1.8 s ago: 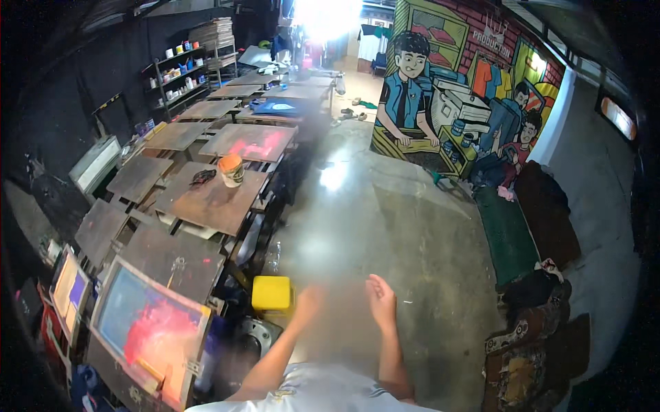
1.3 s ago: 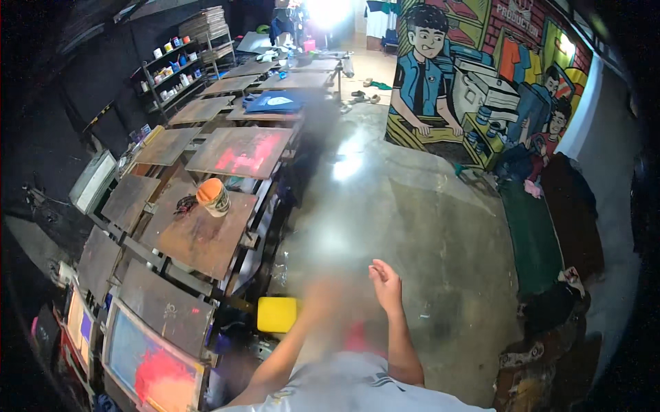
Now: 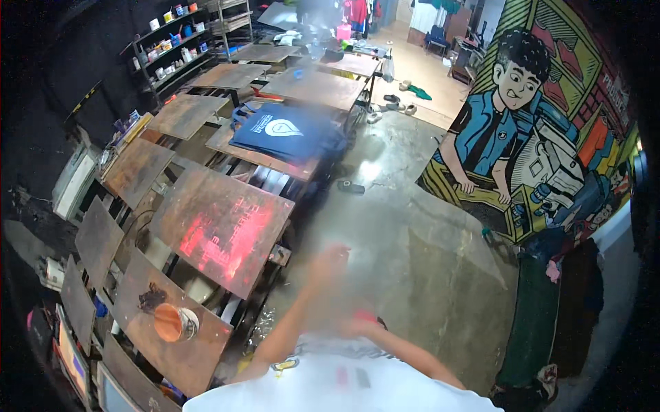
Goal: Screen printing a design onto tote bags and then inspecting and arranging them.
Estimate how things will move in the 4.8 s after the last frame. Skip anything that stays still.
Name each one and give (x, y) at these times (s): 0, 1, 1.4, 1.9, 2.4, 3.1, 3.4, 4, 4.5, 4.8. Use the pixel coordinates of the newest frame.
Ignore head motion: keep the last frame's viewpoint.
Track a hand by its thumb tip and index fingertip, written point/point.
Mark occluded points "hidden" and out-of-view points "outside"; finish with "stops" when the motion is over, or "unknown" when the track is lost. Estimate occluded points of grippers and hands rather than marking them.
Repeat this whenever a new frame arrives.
navy tote bag with white logo: (283, 130) (283, 130) (285, 136) (281, 142) (279, 152) stops
left hand: (347, 256)/(347, 251) (338, 170)/(337, 167) (318, 154)/(304, 145) (326, 149)/(315, 143) (358, 136)/(359, 139) (350, 133)/(350, 136) (354, 124)/(355, 127) (353, 127)/(353, 132) (355, 126)/(355, 130) (357, 120)/(358, 125)
right hand: (332, 337)/(332, 336) (363, 229)/(359, 231) (342, 141)/(339, 140) (312, 129)/(310, 123) (312, 135)/(308, 127) stops

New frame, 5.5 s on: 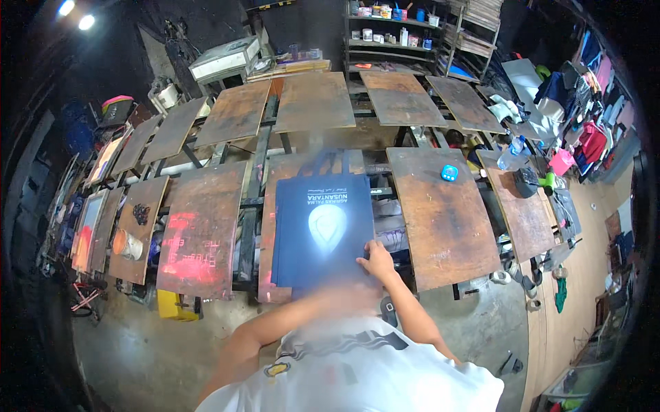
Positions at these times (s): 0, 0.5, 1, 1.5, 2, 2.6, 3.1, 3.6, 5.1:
navy tote bag with white logo: (325, 230) (323, 229) (326, 230) (303, 239) (296, 238) (302, 225) (282, 229) (272, 221) (255, 225)
left hand: (368, 313)/(370, 307) (346, 252)/(343, 258) (342, 252)/(337, 259) (315, 246)/(316, 253) (314, 259)/(305, 267) (315, 246)/(308, 232) (260, 195)/(257, 182) (281, 210)/(282, 198) (288, 223)/(288, 222)
right hand: (359, 261)/(370, 249) (361, 259)/(371, 250) (351, 269)/(356, 261) (330, 267)/(340, 257) (316, 235)/(323, 230) (325, 233)/(328, 231) (298, 257)/(299, 251) (290, 214)/(295, 201) (294, 226)/(297, 225)

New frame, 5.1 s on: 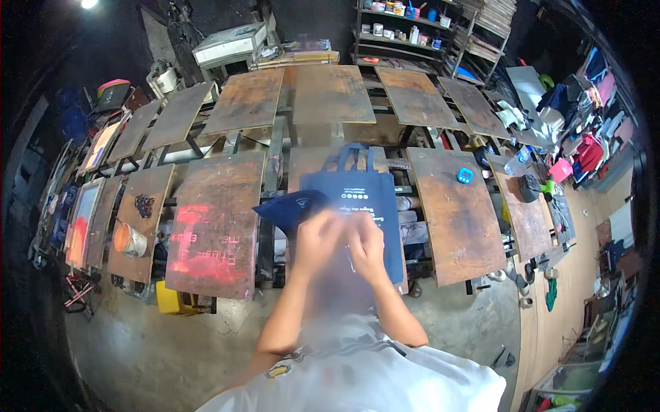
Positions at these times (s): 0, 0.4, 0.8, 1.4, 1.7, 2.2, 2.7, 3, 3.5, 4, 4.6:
navy tote bag with white logo: (304, 225) (301, 225) (309, 239) (321, 229) (327, 232) (313, 226) (312, 231) (312, 228) (314, 235) (309, 227) (332, 228)
left hand: (341, 223)/(339, 222) (342, 223)/(342, 223) (348, 227)/(351, 225) (366, 223)/(360, 225) (361, 212)/(363, 222) (357, 221)/(353, 226) (348, 217)/(351, 226) (354, 219)/(354, 227) (348, 218)/(352, 225) (350, 218)/(352, 220) (389, 248)/(390, 235)
right hand: (348, 226)/(350, 225) (351, 228)/(353, 226) (365, 234)/(365, 235) (368, 233)/(370, 230) (375, 232)/(375, 229) (361, 227)/(360, 223) (361, 228)/(356, 223) (359, 230)/(359, 226) (365, 229)/(363, 222) (366, 226)/(363, 219) (389, 211)/(380, 203)

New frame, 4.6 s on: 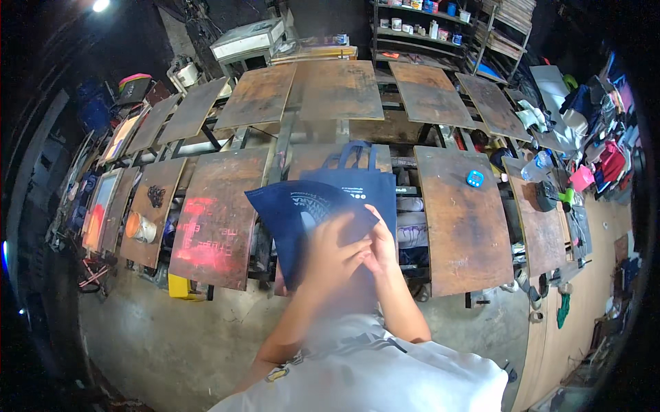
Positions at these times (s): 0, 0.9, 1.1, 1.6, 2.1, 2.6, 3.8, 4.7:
navy tote bag with white logo: (307, 229) (340, 244) (349, 232) (337, 240) (320, 241) (322, 268) (336, 256) (331, 272)
left hand: (365, 254)/(367, 241) (290, 218)/(286, 212) (299, 217)/(302, 218) (284, 225)/(290, 220) (286, 247)/(288, 241) (285, 253)/(297, 239) (350, 270)/(354, 258) (327, 241)/(328, 229)
right hand: (370, 215)/(363, 206) (405, 185)/(404, 181) (424, 170)/(424, 169) (425, 178)/(420, 175) (350, 290)/(353, 271) (376, 303)/(375, 293) (364, 233)/(373, 225) (349, 263)/(351, 260)

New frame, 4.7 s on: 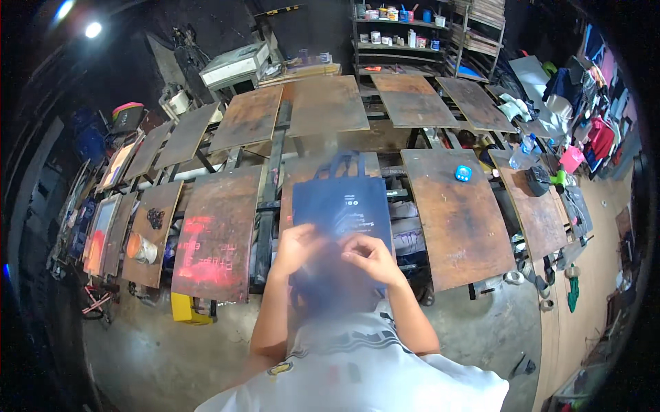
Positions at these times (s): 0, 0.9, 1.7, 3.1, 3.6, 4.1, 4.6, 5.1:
navy tote bag with white logo: (328, 270) (339, 273) stops
left hand: (321, 241)/(321, 229) (340, 242)/(343, 234) (337, 240)/(335, 234) (334, 242)/(335, 239) (339, 243)/(340, 237) (338, 243)/(339, 240) (340, 248)/(342, 245) (341, 251)/(344, 248)
right hand: (344, 258)/(346, 255) (352, 241)/(355, 236) (346, 242)/(348, 238) (348, 244)/(350, 238) (350, 244)/(350, 240) (349, 243)/(349, 241) stops

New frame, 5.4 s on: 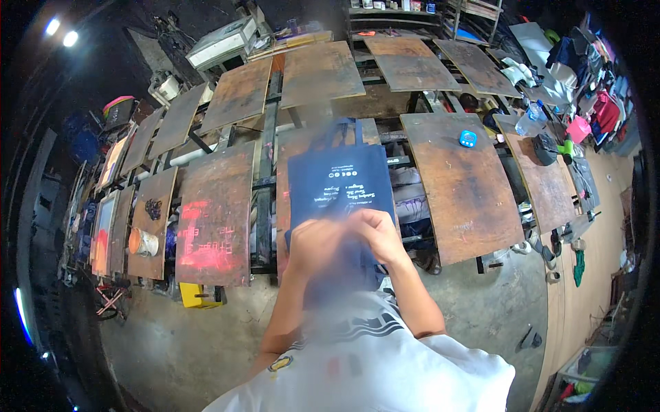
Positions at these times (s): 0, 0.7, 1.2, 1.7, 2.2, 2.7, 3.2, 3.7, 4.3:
navy tote bag with white logo: (340, 260) (340, 260) (338, 257) (337, 252) (336, 254) (336, 256) (335, 262) (316, 249) (315, 249)
left hand: (339, 232)/(342, 229) (341, 232)/(342, 229) (340, 219)/(341, 219) (337, 215)/(340, 213) (337, 215)/(337, 212) (340, 217)/(339, 215) (335, 222)/(331, 223) (341, 217)/(344, 216) (338, 216)/(338, 214)

